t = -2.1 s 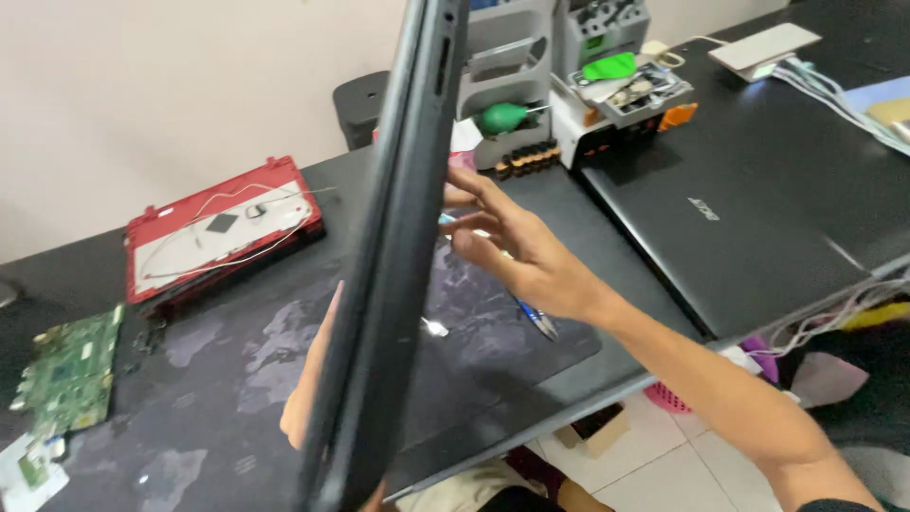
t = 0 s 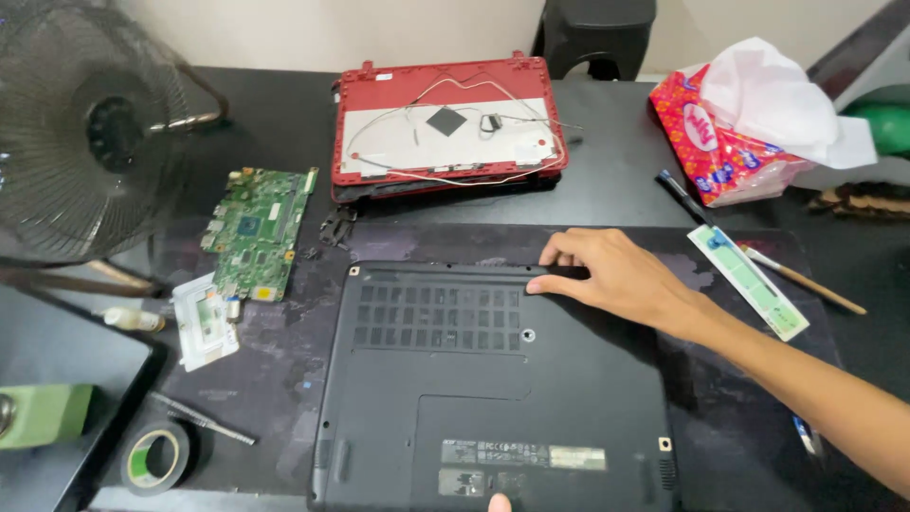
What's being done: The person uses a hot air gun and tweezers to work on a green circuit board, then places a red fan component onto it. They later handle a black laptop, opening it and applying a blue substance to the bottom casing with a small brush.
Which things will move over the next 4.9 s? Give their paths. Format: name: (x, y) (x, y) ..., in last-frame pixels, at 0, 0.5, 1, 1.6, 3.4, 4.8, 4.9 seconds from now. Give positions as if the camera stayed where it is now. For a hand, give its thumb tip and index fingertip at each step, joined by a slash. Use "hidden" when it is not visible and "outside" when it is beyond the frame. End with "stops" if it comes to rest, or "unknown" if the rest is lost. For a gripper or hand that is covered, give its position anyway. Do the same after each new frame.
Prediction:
dark gray laptop with vented underside: (495, 391) (475, 359) (519, 379) stops
red laptop casing with wires: (446, 125) (446, 125) (446, 125) (446, 125) (446, 125) (469, 128) (467, 127)
bunch of metal hinges: (338, 228) (338, 228) (338, 228) (338, 228) (338, 228) (374, 225) (374, 227)
right hand: (531, 290)/(552, 267) (695, 359)/(687, 303) outside outside unknown

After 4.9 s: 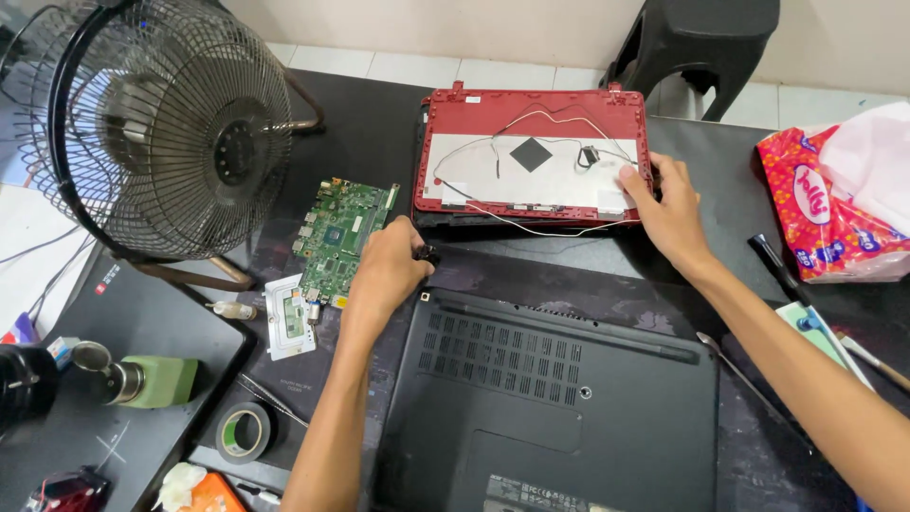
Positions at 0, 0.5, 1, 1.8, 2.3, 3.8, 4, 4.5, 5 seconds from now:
red laptop casing with wires: (532, 156) (525, 157) (533, 174) (533, 181) (778, 345) outside outside outside outside
bunch of metal hinges: (424, 253) (501, 162) outside stops
left hand: (428, 265)/(413, 241) (517, 168)/(493, 150) (455, 165)/(426, 172) (439, 185)/(431, 190) (658, 290)/(620, 282) outside outside outside outside
right hand: (625, 174)/(637, 160) (625, 175)/(636, 158) (650, 145)/(631, 168) (642, 192)/(629, 189) outside outside outside outside outside

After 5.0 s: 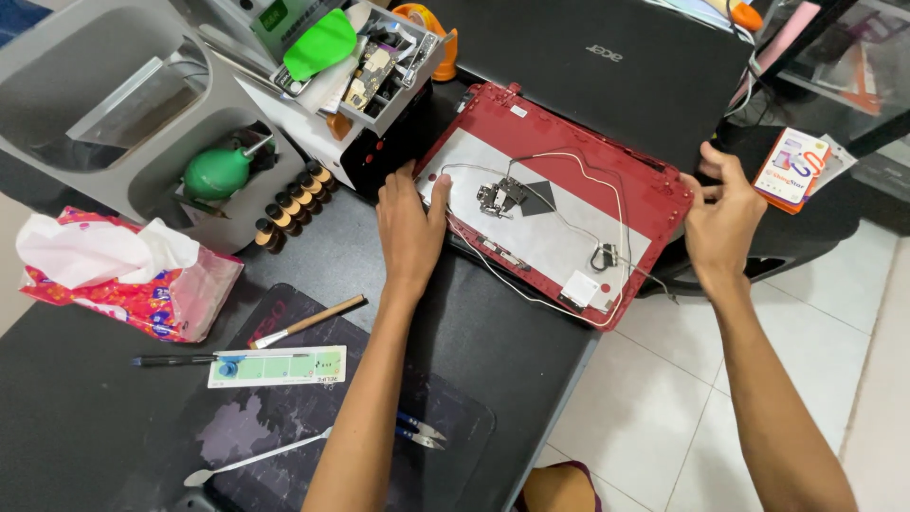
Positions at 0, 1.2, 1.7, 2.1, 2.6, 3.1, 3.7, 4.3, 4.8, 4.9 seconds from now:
red laptop casing with wires: (552, 203) hidden hidden hidden hidden (505, 214) stops
green circuit board: outside outside outside outside outside outside (563, 196) (535, 167) (499, 183) (499, 183)
left hand: (443, 177)/(411, 158) outside outside outside outside outside (455, 389)/(431, 350) (512, 268)/(485, 221) (460, 333)/(441, 278) (425, 372)/(406, 319)
right hand: (683, 174)/(706, 145) (293, 481)/(276, 464) outside outside outside outside (600, 185)/(584, 191) (571, 152)/(577, 135) (548, 222)/(529, 211) (543, 216)/(524, 207)

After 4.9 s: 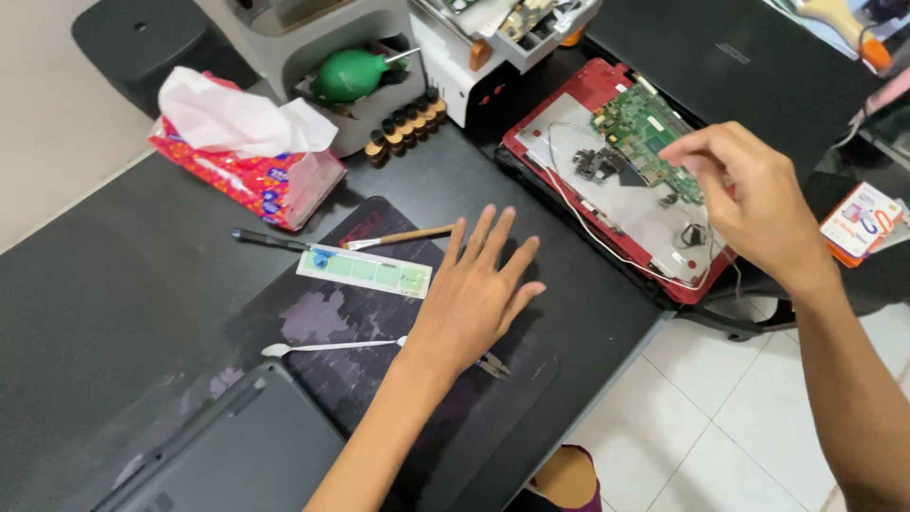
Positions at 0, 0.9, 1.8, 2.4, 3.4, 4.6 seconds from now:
dark gray laptop with vented underside: (242, 452) (242, 452) (242, 452) (242, 452) (242, 452) outside
red touchpad with silver back: outside outside outside outside (579, 159) hidden
left hand: (540, 288)/(531, 239) outside outside outside (442, 505)/(400, 423) outside
right hand: (684, 170)/(666, 160) outside outside outside (555, 189)/(589, 115) outside

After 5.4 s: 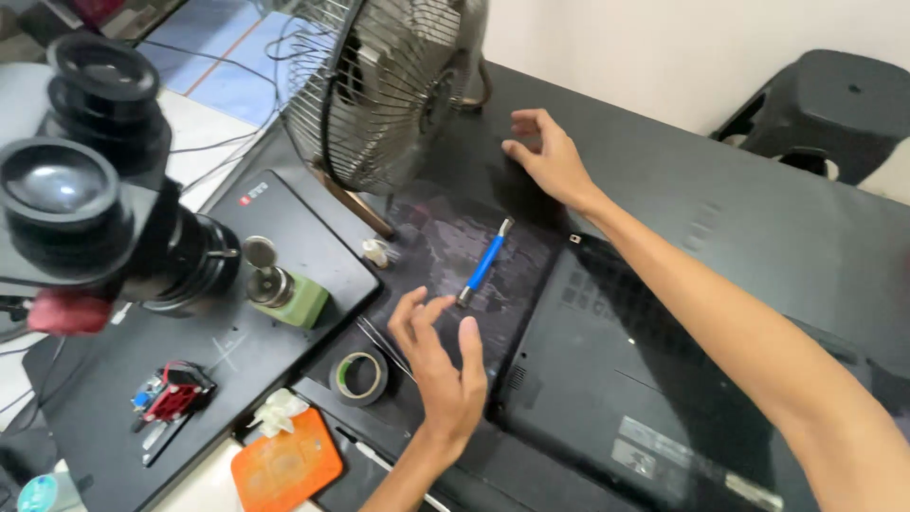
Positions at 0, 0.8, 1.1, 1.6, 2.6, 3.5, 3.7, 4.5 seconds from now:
dark gray laptop with vented underside: (661, 398) (661, 398) (661, 398) (671, 395) (667, 385) (686, 383) (670, 377) (670, 377)
metal desk fan: (391, 82) (400, 95) (412, 107) stops
left hand: (477, 321)/(458, 298) (471, 303)/(454, 273) (479, 304)/(465, 275) outside/(696, 445) outside/(786, 466) outside/(778, 472) outside/(777, 471) outside/(782, 469)
right hand: (504, 149)/(510, 123) (504, 119)/(507, 121) (534, 175)/(535, 152) outside/(793, 483) outside outside unknown

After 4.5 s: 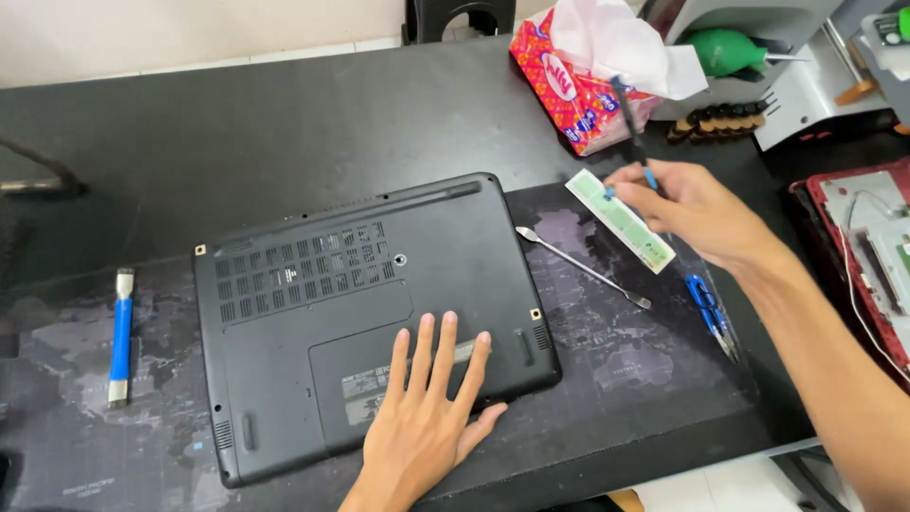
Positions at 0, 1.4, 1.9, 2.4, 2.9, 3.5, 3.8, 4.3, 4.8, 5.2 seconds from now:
black and blue screwdriver: (634, 135) (387, 189) (283, 242) (280, 246) (266, 265) (264, 279) (255, 278) (251, 272) (256, 252) (247, 255)
small round blue cap: (610, 192) hidden (506, 170) stops
left hand: (501, 406)/(482, 333) (241, 315)/(243, 280) (233, 316)/(236, 283) (252, 314)/(251, 281) (299, 319)/(288, 305) (274, 321)/(283, 292) (280, 319)/(286, 296) (297, 319)/(288, 299) (297, 311)/(288, 304) (297, 311)/(288, 305)
right hand: (619, 188)/(606, 192) (371, 220)/(384, 97) (279, 264)/(256, 193) (270, 276)/(257, 203) (264, 259)/(255, 221) (265, 290)/(253, 251) (256, 298)/(235, 252) (244, 285)/(214, 237) (251, 233)/(230, 190) (244, 241)/(221, 197)

